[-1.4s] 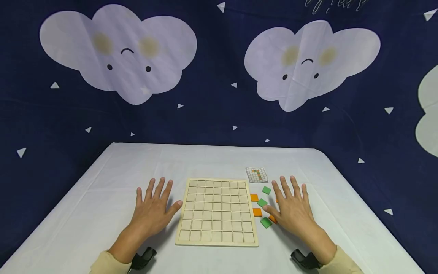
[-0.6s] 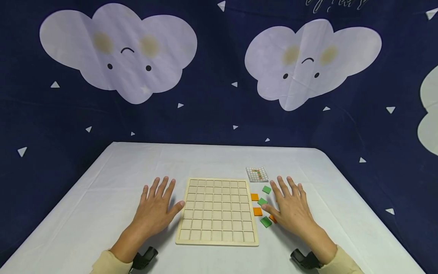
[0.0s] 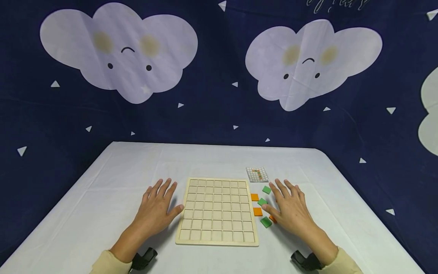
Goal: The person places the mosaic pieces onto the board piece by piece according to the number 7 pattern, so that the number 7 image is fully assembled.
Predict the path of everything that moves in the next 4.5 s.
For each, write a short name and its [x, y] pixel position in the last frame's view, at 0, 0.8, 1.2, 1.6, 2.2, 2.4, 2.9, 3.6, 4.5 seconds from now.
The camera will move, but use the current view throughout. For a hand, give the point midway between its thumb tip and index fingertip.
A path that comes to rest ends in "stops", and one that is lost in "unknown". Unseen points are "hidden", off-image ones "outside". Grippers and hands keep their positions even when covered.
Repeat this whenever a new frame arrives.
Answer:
left hand: [179, 195] [181, 197] [181, 199] [181, 200] [182, 201] [182, 202] [183, 202] [185, 203] [186, 205]
right hand: [268, 196] [267, 198] [269, 203] [270, 208] [271, 212] [271, 214] [273, 217] stops

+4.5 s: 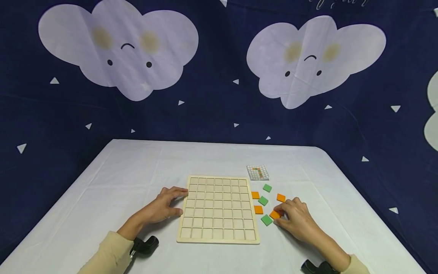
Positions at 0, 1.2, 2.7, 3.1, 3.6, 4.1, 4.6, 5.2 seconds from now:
orange square tile: [274, 215] [275, 215] [252, 203] [243, 198] [234, 195] [228, 193] [221, 191] [214, 189]
right hand: [275, 217] [275, 216] [252, 204] [244, 200] [235, 196] [228, 194] [221, 192] [215, 190]

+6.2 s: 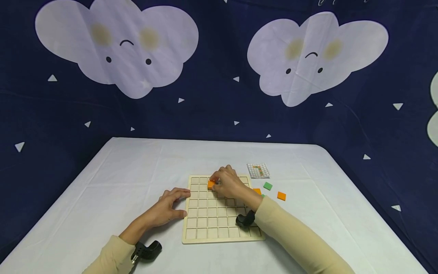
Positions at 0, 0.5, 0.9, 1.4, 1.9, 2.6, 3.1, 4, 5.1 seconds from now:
right hand: [211, 185] [212, 187] [212, 188] [211, 188] [213, 187] [221, 185] [234, 185] [260, 182] [269, 185]

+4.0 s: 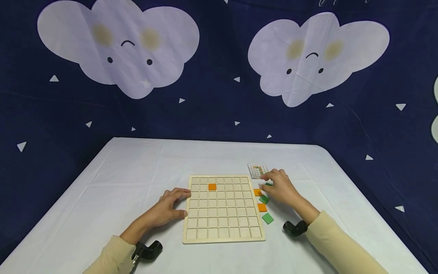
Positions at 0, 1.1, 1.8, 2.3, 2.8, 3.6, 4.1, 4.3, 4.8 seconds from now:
green square tile: [269, 184] [269, 184] [268, 186] [268, 186] [267, 186] [258, 184] [251, 184] [247, 184] [240, 185]
right hand: [261, 183] [270, 186] [270, 187] [270, 188] [269, 187] [260, 186] [252, 186] [249, 186] [241, 186]

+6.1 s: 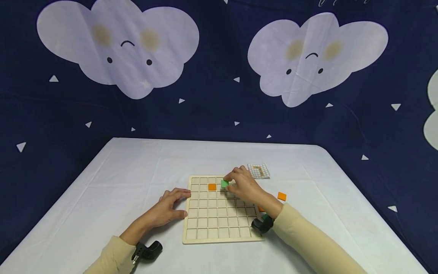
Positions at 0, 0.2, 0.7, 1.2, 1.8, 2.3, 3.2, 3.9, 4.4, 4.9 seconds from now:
right hand: [225, 185] [224, 186] [222, 185] [220, 186] [220, 188] [221, 189] [220, 189] [227, 186] [237, 189] [246, 193]

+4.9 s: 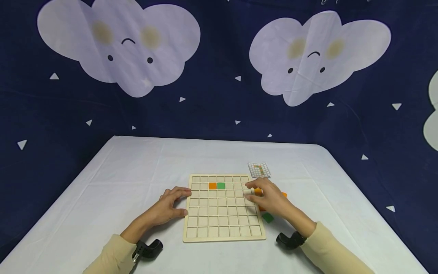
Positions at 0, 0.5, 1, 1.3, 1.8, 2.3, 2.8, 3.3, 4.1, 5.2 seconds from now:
orange square tile: [284, 195] [284, 195] [284, 195] [284, 195] [284, 195] [282, 196] [282, 195] [281, 194] [267, 189] [243, 184]
right hand: [247, 192] [259, 192] [272, 193] [277, 192] [284, 195] [285, 196] [286, 197] [285, 195] [269, 190] [244, 185]

